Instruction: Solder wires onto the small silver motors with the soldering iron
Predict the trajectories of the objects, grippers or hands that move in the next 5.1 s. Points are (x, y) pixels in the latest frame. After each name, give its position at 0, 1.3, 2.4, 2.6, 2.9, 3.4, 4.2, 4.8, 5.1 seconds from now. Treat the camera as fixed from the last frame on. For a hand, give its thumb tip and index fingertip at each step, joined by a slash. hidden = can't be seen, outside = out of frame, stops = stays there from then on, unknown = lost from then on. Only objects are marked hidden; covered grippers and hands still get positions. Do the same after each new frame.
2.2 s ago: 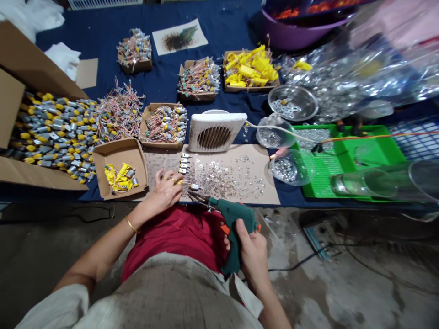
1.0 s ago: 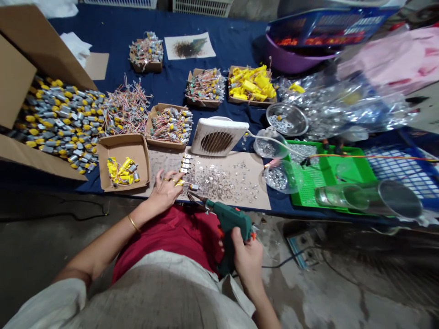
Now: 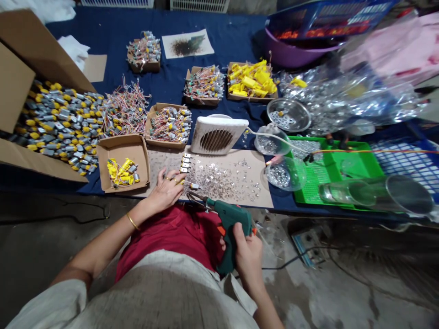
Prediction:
green soldering gun: (232, 219) (236, 222) (234, 224) (232, 223) (231, 223) (226, 225) (243, 215) stops
left hand: (181, 191)/(182, 192) (185, 190)/(189, 189) stops
right hand: (234, 221)/(225, 237) (234, 228)/(229, 235) (232, 229)/(228, 237) (229, 228)/(227, 234) (227, 228)/(225, 228) (221, 232)/(219, 228) (242, 220)/(236, 228) stops

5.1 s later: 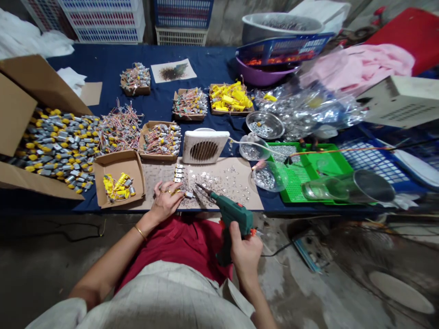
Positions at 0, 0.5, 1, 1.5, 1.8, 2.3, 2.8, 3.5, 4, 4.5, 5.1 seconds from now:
green soldering gun: (233, 216) (231, 215) (231, 215) (231, 215) (237, 215) (254, 213) (254, 205) (316, 223) hidden hidden (225, 190)
yellow housing with silver motor: (178, 192) (179, 191) (178, 192) (178, 191) (176, 191) (178, 193) (163, 160) (205, 90) (245, 83) hidden hidden
left hand: (182, 197)/(184, 195) (181, 197)/(183, 195) (182, 197)/(183, 195) (179, 199)/(181, 197) (174, 202)/(176, 184) (178, 193)/(183, 189) (165, 151)/(165, 149) (213, 82)/(209, 82) (250, 79)/(248, 76) (238, 58)/(237, 51) (112, 173)/(114, 174)
right hand: (232, 220)/(229, 231) (230, 220)/(227, 230) (230, 219)/(227, 231) (231, 220)/(228, 232) (237, 221)/(232, 234) (253, 214)/(244, 224) (253, 206)/(246, 215) (314, 224)/(293, 228) unknown

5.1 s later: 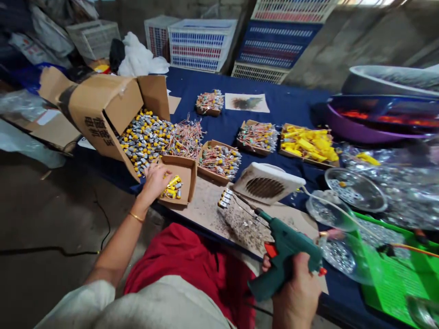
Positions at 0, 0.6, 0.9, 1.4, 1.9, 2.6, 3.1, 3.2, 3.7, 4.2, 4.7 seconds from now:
green soldering gun: (288, 247) (293, 244) (295, 246) (301, 253) (337, 291) (314, 287) (312, 283) (312, 285) (315, 295) (325, 300) (313, 282)
yellow housing with silver motor: hidden (164, 183) (164, 183) (173, 179) (228, 207) (217, 226) (217, 226) (216, 225) (223, 224) (215, 226) (221, 226)
left hand: (171, 175)/(170, 176) (165, 173)/(167, 173) (163, 176)/(166, 176) (170, 176)/(170, 178) (231, 199)/(225, 198) (209, 219)/(206, 219) (210, 237)/(219, 216) (209, 235)/(221, 215) (218, 229)/(229, 218) (223, 222)/(224, 219) (224, 223)/(223, 218)
right hand: (297, 246)/(287, 245) (300, 245)/(293, 245) (302, 249)/(294, 248) (308, 257)/(297, 254) (355, 300)/(321, 288) (329, 295)/(300, 285) (324, 293)/(294, 284) (325, 294)/(295, 285) (331, 306)/(297, 292) (342, 313)/(310, 297) (337, 294)/(294, 276)

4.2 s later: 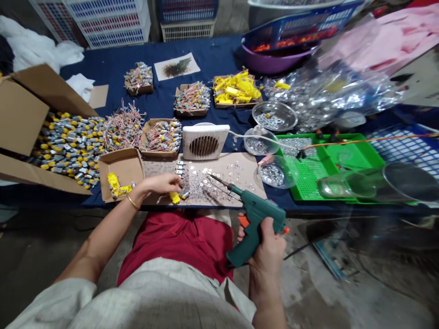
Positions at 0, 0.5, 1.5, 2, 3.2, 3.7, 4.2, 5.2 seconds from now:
green soldering gun: (257, 211) (247, 203) (231, 197) (217, 187) (252, 211) (246, 197) (242, 192) (239, 193)
yellow housing with silver motor: (176, 196) (179, 194) (176, 193) (188, 204) (195, 195) stops
left hand: (179, 190)/(182, 187) (179, 190)/(178, 186) (176, 201)/(177, 181) (187, 215)/(195, 193) (187, 195)/(189, 196) (187, 181)/(189, 184) (190, 179)/(190, 182) (191, 180)/(192, 182)
right hand: (265, 215)/(251, 214) (258, 203)/(237, 205) (246, 194)/(225, 191) (231, 185)/(213, 182) (268, 217)/(241, 215) (252, 198)/(241, 208) (246, 192)/(238, 202) (242, 193)/(234, 210)

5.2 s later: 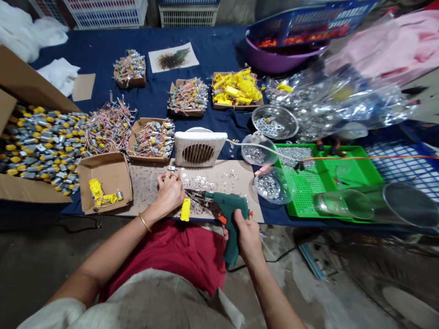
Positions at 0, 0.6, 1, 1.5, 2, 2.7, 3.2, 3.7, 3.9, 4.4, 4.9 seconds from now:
green soldering gun: (231, 208) (231, 208) (231, 208) (230, 208) (230, 208) (230, 209) (230, 209) (231, 209) (237, 211) (244, 230) (240, 235)
left hand: (181, 188)/(182, 190) (181, 188)/(182, 189) (181, 188)/(182, 190) (181, 188)/(182, 190) (181, 188)/(182, 190) (181, 188)/(182, 190) (181, 189)/(182, 190) (180, 188)/(182, 190) (179, 188)/(180, 192) (179, 199)/(180, 202) (178, 199)/(179, 201)
right hand: (234, 209)/(225, 226) (229, 208)/(225, 226) (230, 209)/(227, 226) (229, 209)/(225, 225) (228, 210)/(224, 226) (228, 211)/(224, 226) (228, 211)/(225, 227) (228, 211)/(225, 225) (235, 213)/(231, 227) (247, 234)/(237, 240) (241, 243)/(232, 254)

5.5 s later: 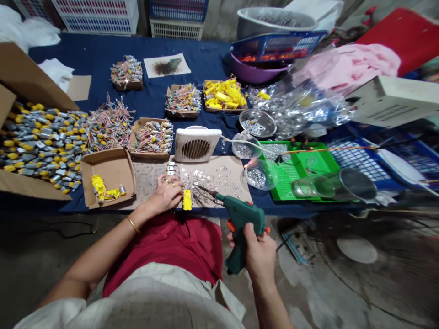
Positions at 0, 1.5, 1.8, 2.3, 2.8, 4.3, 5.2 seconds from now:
green soldering gun: (242, 217) (230, 199) (215, 192) (214, 192) (214, 192) (216, 192) (235, 204)
right hand: (244, 220)/(234, 229) (244, 199)/(226, 195) (228, 190)/(214, 184) (226, 191)/(212, 186) (226, 191)/(212, 187) (228, 192)/(214, 188) (241, 205)/(227, 211)

